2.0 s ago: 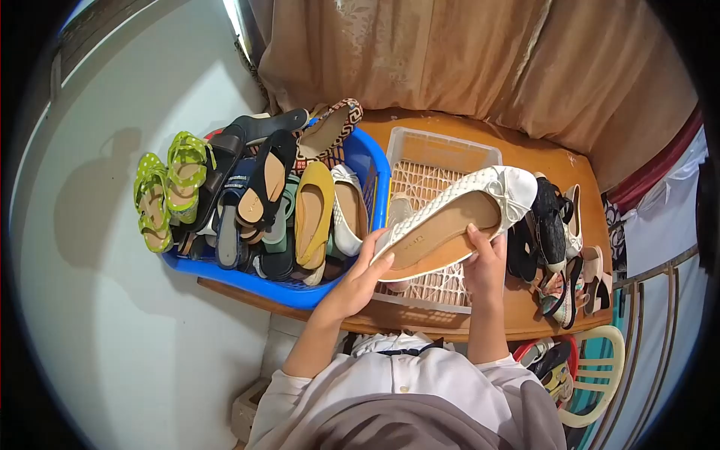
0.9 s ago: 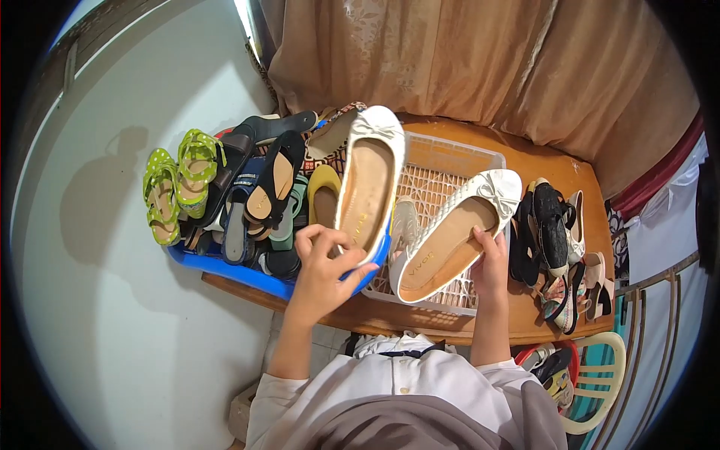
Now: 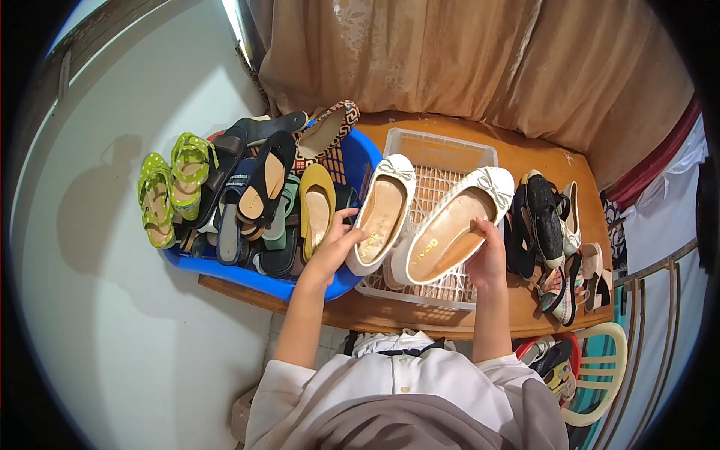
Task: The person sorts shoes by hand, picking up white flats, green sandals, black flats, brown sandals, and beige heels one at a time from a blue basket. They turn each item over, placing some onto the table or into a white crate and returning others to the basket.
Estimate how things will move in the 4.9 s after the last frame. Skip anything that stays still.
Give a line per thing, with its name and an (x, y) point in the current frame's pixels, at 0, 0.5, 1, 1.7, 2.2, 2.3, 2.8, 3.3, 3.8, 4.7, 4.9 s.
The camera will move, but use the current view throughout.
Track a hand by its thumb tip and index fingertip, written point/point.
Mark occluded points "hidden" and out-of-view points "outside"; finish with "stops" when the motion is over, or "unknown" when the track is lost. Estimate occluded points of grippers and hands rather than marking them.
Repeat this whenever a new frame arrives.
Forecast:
white quilted ballet flat with bow: (450, 228) (454, 225) (432, 213) (389, 241) (403, 228) (404, 221) (406, 171) (397, 201) (427, 212) (427, 209) (418, 211)
white quilted ballet flat with bow: (381, 215) (363, 201) (328, 203) (311, 193) (352, 191) (357, 214) (367, 201) (355, 193) (384, 206) (385, 203) (377, 202)
left hand: (364, 233)/(356, 213) (363, 237)/(354, 205) (400, 253)/(369, 214) (331, 229)/(343, 209) (350, 216)/(377, 206) (363, 217)/(388, 211) (376, 222)/(396, 208) (364, 226)/(389, 209) (381, 243)/(396, 228) (382, 233)/(377, 203) (403, 244)/(377, 201)
right hand: (481, 219)/(474, 214) (485, 216)/(475, 210) (455, 227)/(446, 217) (515, 230)/(460, 220) (434, 263)/(431, 236) (439, 250)/(434, 229) (428, 206)/(427, 190) (418, 241)/(425, 201) (442, 215)/(443, 189) (433, 217)/(439, 196) (425, 230)/(437, 191)

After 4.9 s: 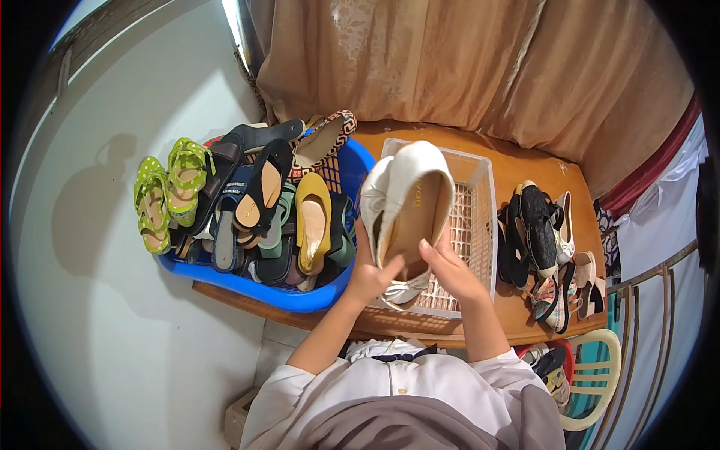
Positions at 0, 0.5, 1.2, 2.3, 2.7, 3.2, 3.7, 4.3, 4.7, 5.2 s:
white quilted ballet flat with bow: (413, 223) (390, 224) (359, 221) (347, 225) (356, 227) (375, 235) (378, 236) (396, 237) (405, 237) (414, 239)
white quilted ballet flat with bow: (372, 214) (366, 244) (390, 219) (372, 215) (383, 214) (406, 228) (410, 226) (411, 303) (412, 312) (425, 306)
left hand: (398, 255)/(373, 212) (393, 243)/(385, 224) (374, 240)/(367, 222) (372, 240)/(364, 226) (381, 242)/(370, 226) (398, 249)/(386, 230) (400, 253)/(383, 231) (410, 254)/(398, 232) (416, 250)/(405, 231) (407, 236)/(398, 219)
right hand: (419, 242)/(432, 203) (406, 256)/(410, 224) (400, 296)/(407, 226) (418, 265)/(411, 237) (422, 257)/(418, 243) (434, 287)/(429, 246) (425, 279)/(426, 242) (425, 262)/(427, 240) (420, 268)/(425, 241) (427, 278)/(434, 236)

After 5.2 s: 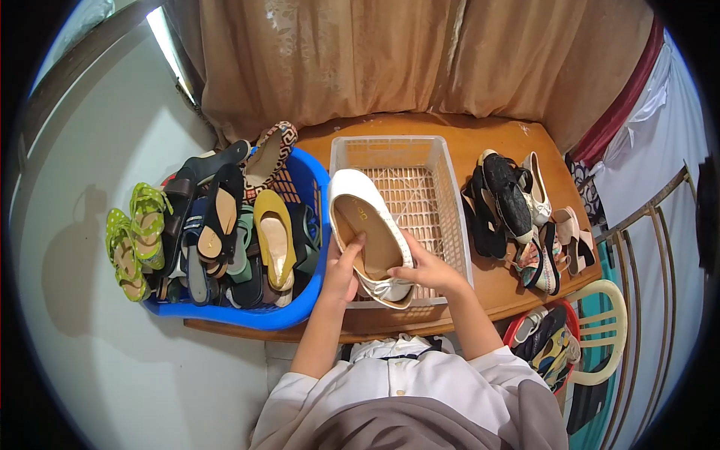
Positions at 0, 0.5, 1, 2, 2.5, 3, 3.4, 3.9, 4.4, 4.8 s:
white quilted ballet flat with bow: (371, 236) (416, 220) (445, 208) (543, 183) (535, 181) (544, 175) (538, 179) stops
white quilted ballet flat with bow: (396, 301) (386, 194) (474, 257) (536, 188) (533, 202) hidden hidden hidden hidden hidden
mustard yellow flat: (274, 238) (274, 238) (274, 238) (274, 238) (274, 238) (274, 238) (274, 238) (272, 233) (276, 234) (294, 221)
left hand: (360, 236)/(351, 219) (416, 213)/(392, 197) (451, 201)/(434, 192) (465, 238)/(463, 233) (460, 248)/(459, 245) (438, 253)/(438, 250) (335, 264)/(334, 264) (289, 279)/(280, 274) (310, 263)/(314, 256) (286, 264)/(293, 235)
right hand: (391, 273)/(390, 228) (432, 258)/(432, 229) (493, 258)/(491, 228) (556, 193)/(548, 196) (545, 194)/(554, 194) (553, 192)/(560, 186) (421, 239)/(421, 234) (320, 270)/(314, 264) (326, 271)/(318, 267) (327, 271)/(320, 268)

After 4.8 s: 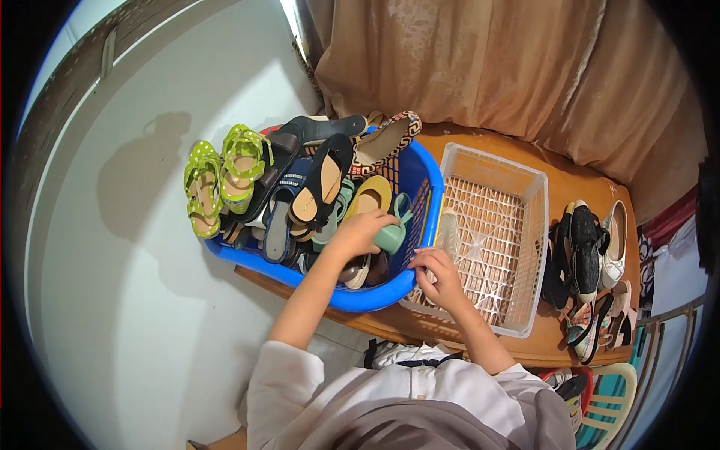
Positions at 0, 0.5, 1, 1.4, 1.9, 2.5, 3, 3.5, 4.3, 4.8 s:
mint green block-heel sandal: (393, 227) (386, 220) (407, 194) (423, 197) (426, 203) (426, 200) (428, 200) (434, 201) (366, 258) (364, 237)
mint green block-heel sandal: (335, 214) (335, 214) (335, 214) (341, 202) (339, 200) (336, 203) (349, 213) (320, 219) (341, 257) (336, 246)
left hand: (376, 250)/(394, 225) (374, 280)/(364, 252) (364, 260)/(389, 230) (343, 246)/(343, 217) (336, 221)/(331, 217) (335, 222)/(322, 214) (362, 245)/(349, 226) (272, 220)/(295, 207) (326, 249)/(341, 244) (311, 244)/(337, 230)
right hand: (420, 270)/(415, 266) (404, 266)/(415, 234) (393, 225)/(405, 204) (408, 218)/(412, 205) (410, 227)/(414, 213) (410, 226)/(413, 212) (411, 224)/(415, 211) (415, 225)/(417, 211) (419, 226)/(378, 212) (418, 217)/(384, 182)

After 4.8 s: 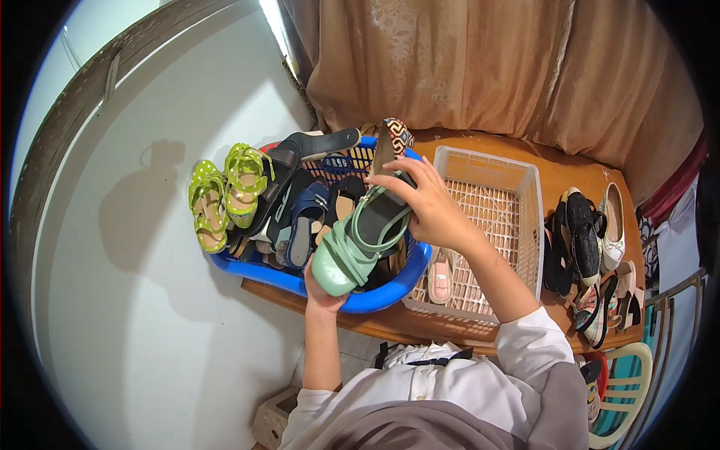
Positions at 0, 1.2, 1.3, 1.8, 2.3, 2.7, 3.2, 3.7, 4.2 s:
mint green block-heel sandal: (362, 236) (478, 247) (485, 255) (572, 280) (627, 232) (606, 223) (606, 223) (609, 234) (609, 234)
mint green block-heel sandal: (338, 250) (462, 213) (473, 212) (574, 240) (623, 221) (600, 215) (602, 215) (602, 232) (602, 232)
left hand: (315, 249)/(338, 234) (461, 264)/(445, 213) (492, 267)/(481, 222) (570, 299)/(564, 252) (540, 267)/(534, 259) (524, 274)/(525, 274) (526, 275)/(528, 274) (474, 274)/(476, 270) (343, 252)/(339, 223)
right hand: (411, 214)/(376, 184) (455, 270)/(467, 230) (469, 284)/(479, 237) (562, 297)/(575, 272) (625, 248)/(639, 238) (602, 239)/(617, 226) (602, 245)/(620, 225) (567, 242)/(566, 235) (423, 276)/(416, 266)

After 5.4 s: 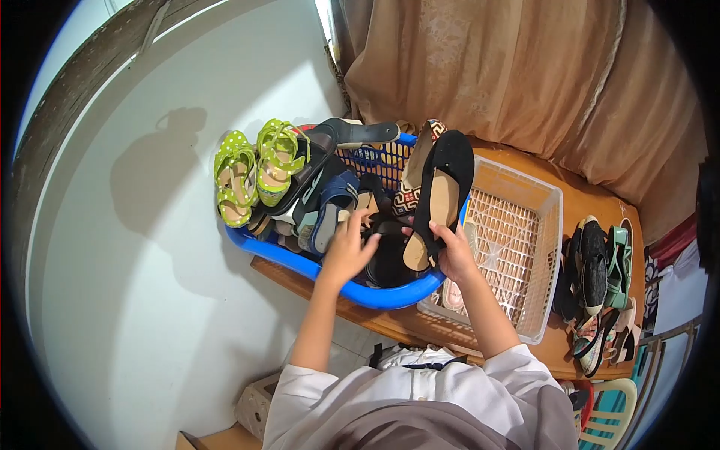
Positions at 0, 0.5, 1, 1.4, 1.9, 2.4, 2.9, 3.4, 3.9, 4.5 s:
black slingback flat with tan insole: (440, 200) (442, 202) (444, 201) (432, 208) (477, 199) (490, 194) (503, 197) (508, 215) (468, 228) (472, 230)
black slingback flat with tan insole: (366, 206) (365, 209) (413, 249) (447, 263) (454, 237) (454, 239) (425, 253) (411, 244) (420, 240) (413, 242)
left hand: (380, 241)/(368, 214) (364, 215)/(359, 210) (424, 245)/(431, 243) (474, 288)/(489, 281) (452, 303)/(452, 296) (433, 288)/(440, 280) (412, 258)/(424, 233) (412, 266)/(412, 235) (405, 231)/(380, 209) (395, 239)/(384, 208)
right hand: (433, 223)/(425, 211) (432, 225)/(428, 210) (447, 218)/(432, 215) (460, 239)/(447, 246) (465, 229)/(479, 205) (474, 238)/(495, 202) (509, 217)/(479, 205) (516, 227)/(495, 216) (480, 230)/(471, 224) (478, 240)/(486, 211)

